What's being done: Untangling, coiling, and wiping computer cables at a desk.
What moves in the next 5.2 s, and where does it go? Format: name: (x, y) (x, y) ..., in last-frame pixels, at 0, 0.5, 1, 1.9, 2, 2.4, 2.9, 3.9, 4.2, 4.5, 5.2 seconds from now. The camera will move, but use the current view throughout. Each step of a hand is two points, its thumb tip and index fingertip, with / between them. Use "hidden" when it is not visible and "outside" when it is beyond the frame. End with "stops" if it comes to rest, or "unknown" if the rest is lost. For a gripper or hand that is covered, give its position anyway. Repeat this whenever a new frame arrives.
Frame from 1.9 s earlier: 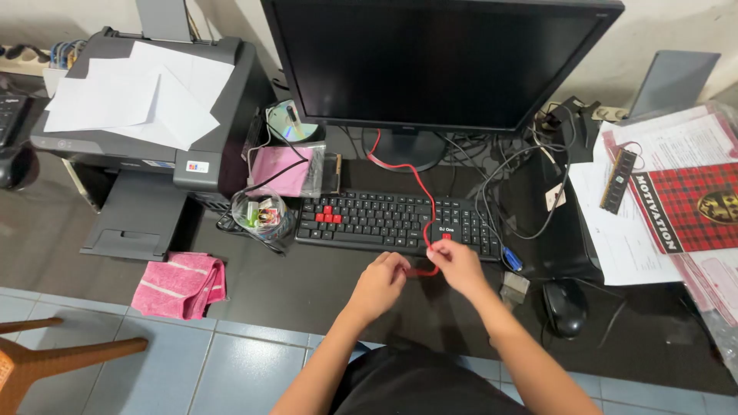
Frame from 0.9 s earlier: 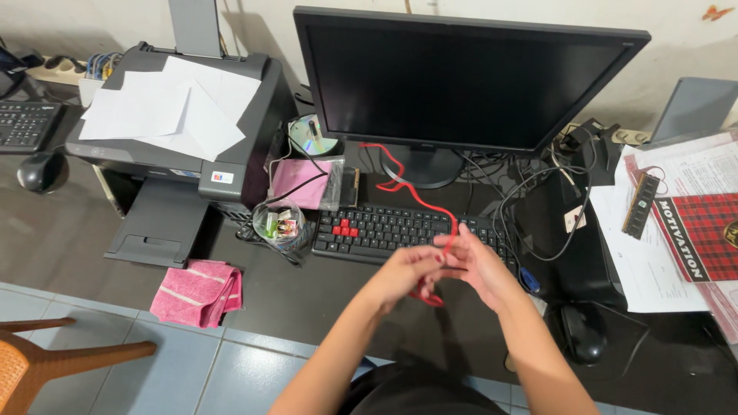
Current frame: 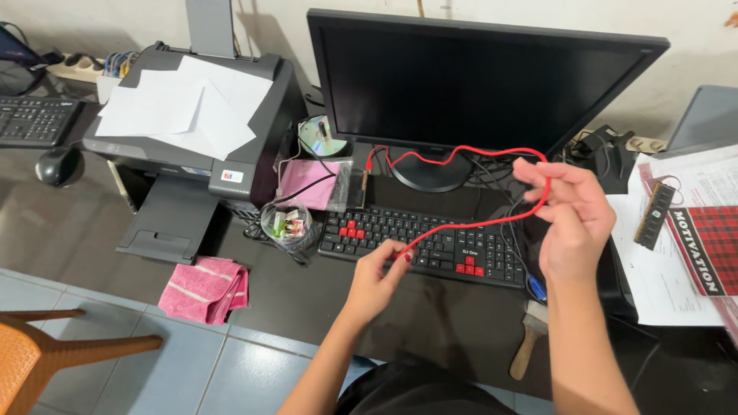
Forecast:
red USB cable: (519, 153) (495, 207) (486, 221) (452, 253) (451, 256) (451, 233) (431, 227) (449, 232) (439, 214) (414, 218) (370, 226)
left hand: (408, 257)/(409, 255) (404, 223)/(413, 218) (423, 216)/(433, 227) (417, 215)/(422, 205) (421, 219)/(428, 206) (420, 208)/(431, 207) (377, 178)/(396, 168) (447, 225)/(459, 234) (427, 213)/(442, 220) (408, 211)/(421, 208) (358, 192)/(366, 194)
right hand: (548, 208)/(543, 169) (502, 208)/(517, 173) (489, 239)/(499, 228) (450, 222)/(442, 211) (453, 221)/(442, 211) (444, 236)/(426, 226) (445, 251)/(447, 227) (459, 208)/(451, 201) (458, 216)/(456, 205) (432, 224)/(431, 209) (399, 260)/(398, 251)

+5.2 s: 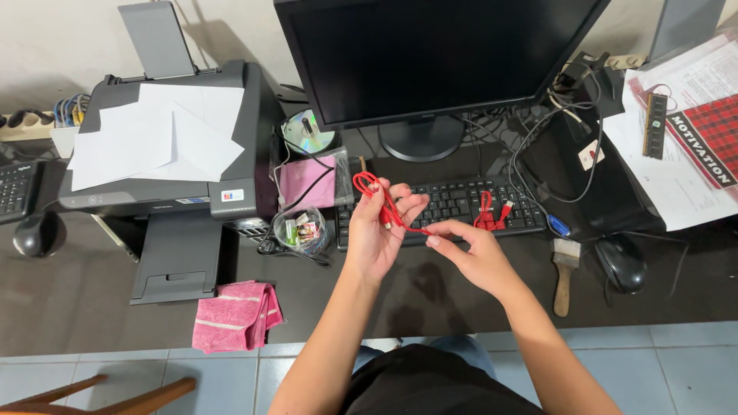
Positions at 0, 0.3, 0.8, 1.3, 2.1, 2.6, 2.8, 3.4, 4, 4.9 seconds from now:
red USB cable: (395, 217) (414, 225) (464, 208) (475, 201) (471, 193) (498, 176) (489, 166) (465, 160) (456, 190) (455, 196)
left hand: (376, 186)/(386, 186) (410, 195)/(423, 200) (463, 202)/(470, 204) (478, 211)/(488, 217) (447, 198)/(451, 200) (449, 190)/(451, 191) (441, 186)/(445, 194) (432, 183)/(440, 186) (453, 172)/(465, 174) (456, 178)/(462, 188)
right hand: (432, 243)/(427, 234) (457, 227)/(451, 221) (487, 208)/(487, 197) (490, 181)/(476, 166) (503, 179)/(483, 169) (537, 159)/(518, 147) (526, 157)/(516, 140) (498, 158)/(498, 142) (472, 191)/(470, 174) (511, 226)/(499, 224)

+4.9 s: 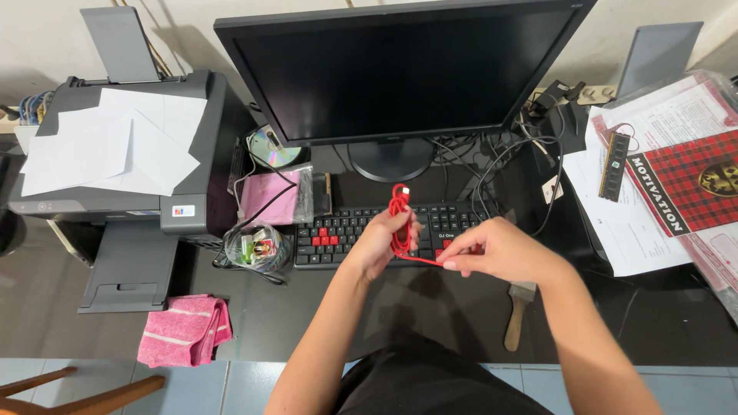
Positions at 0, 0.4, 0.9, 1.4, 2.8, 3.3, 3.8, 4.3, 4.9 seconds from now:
red USB cable: (401, 228) (425, 241) (412, 225) (414, 234) (416, 224) (425, 230) (435, 221) (428, 226) (427, 226)
left hand: (407, 208)/(412, 218) (434, 241)/(441, 244) (421, 237)/(428, 235) (414, 242)/(429, 245) (417, 225)/(432, 220) (426, 241)/(440, 230) (424, 231)/(428, 241) (411, 226)/(427, 243) (411, 230)/(413, 225)
right hand: (450, 266)/(440, 262) (448, 244)/(454, 238) (443, 200)/(439, 219) (425, 208)/(416, 200) (428, 264)/(412, 253) (427, 240)/(430, 186) (435, 221)/(434, 185) (429, 220)/(424, 207) (430, 225)/(426, 202)

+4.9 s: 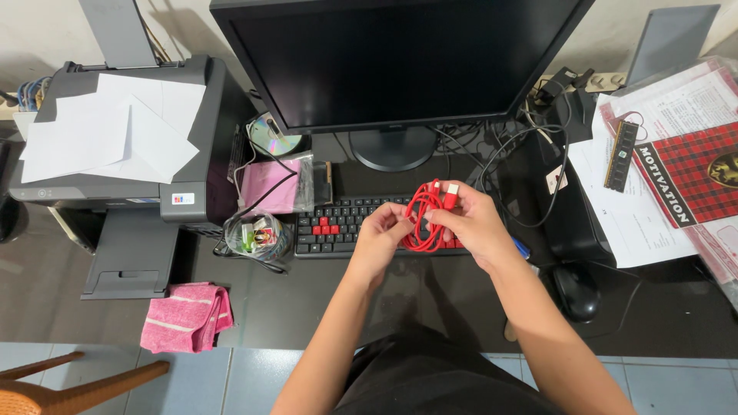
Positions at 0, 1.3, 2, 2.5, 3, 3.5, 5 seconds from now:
red USB cable: (427, 216) (413, 213) (408, 216) (416, 206) (447, 187) (456, 199) (403, 230)
left hand: (411, 219)/(413, 215) (392, 208)/(371, 190) (390, 215)/(404, 197) (389, 224)/(389, 227) (404, 248)/(393, 225) (391, 238)/(394, 237) (168, 244)/(189, 253)
right hand: (430, 214)/(426, 191) (416, 202)/(415, 204) (442, 215)/(434, 205) (480, 178)/(479, 171) (494, 156)/(490, 153) (567, 130)/(562, 127) (554, 180)/(544, 185)

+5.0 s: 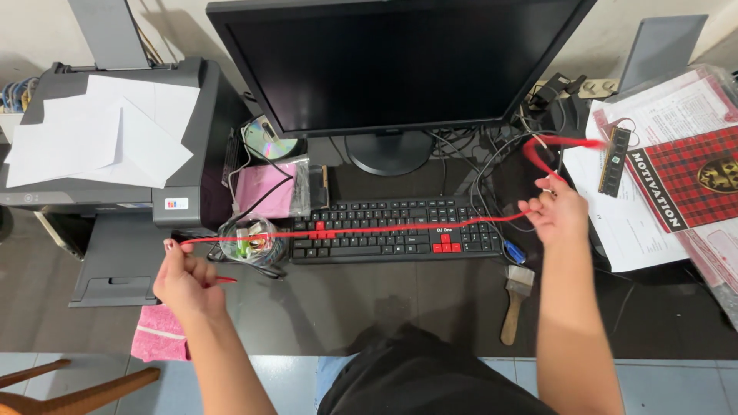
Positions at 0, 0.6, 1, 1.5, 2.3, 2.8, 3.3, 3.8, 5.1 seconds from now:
red USB cable: (404, 228) (411, 198) (426, 222) (427, 223) (384, 215) (376, 209) (394, 218) (401, 208) (393, 219)
left hand: (167, 244)/(188, 253) (331, 194)/(350, 188) (410, 206)/(406, 202) (358, 223)/(399, 226) (352, 187)/(372, 181) (338, 177)/(329, 161) (389, 195)/(390, 176) (390, 230)/(391, 175) (390, 203)/(400, 194)
right hand: (550, 179)/(541, 184) (442, 226)/(454, 232) (427, 214)/(415, 197) (428, 191)/(416, 168) (396, 227)/(394, 190) (402, 221)/(401, 205) (403, 209)/(416, 206) (403, 220)/(427, 211) (403, 195)/(402, 193)

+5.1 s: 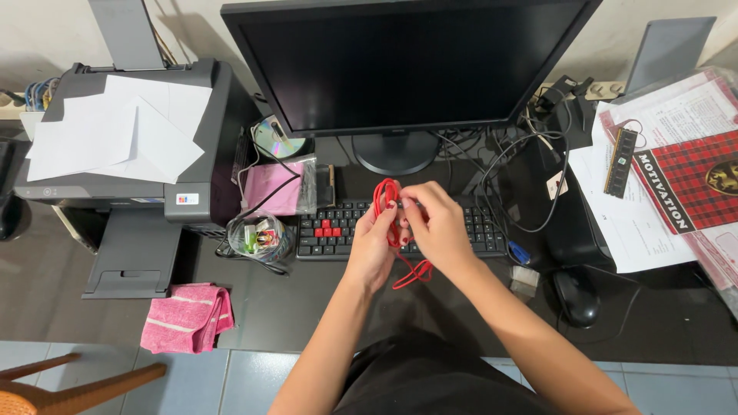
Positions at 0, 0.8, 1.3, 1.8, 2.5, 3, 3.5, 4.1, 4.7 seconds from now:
red USB cable: (394, 224) (394, 204) (399, 223) (400, 232) (406, 234) (419, 236) (404, 236) (379, 217) (421, 270)
left hand: (391, 207)/(402, 199) (395, 205)/(394, 200) (374, 203)/(381, 203) (372, 203)/(382, 206) (395, 223)/(400, 191) (416, 234)/(434, 214) (399, 234)/(412, 201) (374, 219)/(364, 178) (412, 246)/(452, 250)
right hand: (404, 200)/(403, 198) (406, 211)/(404, 190) (410, 209)/(405, 192) (405, 217)/(394, 198) (432, 240)/(429, 237) (431, 211)/(424, 209) (416, 221)/(400, 213) (410, 249)/(410, 245) (439, 247)/(427, 244)

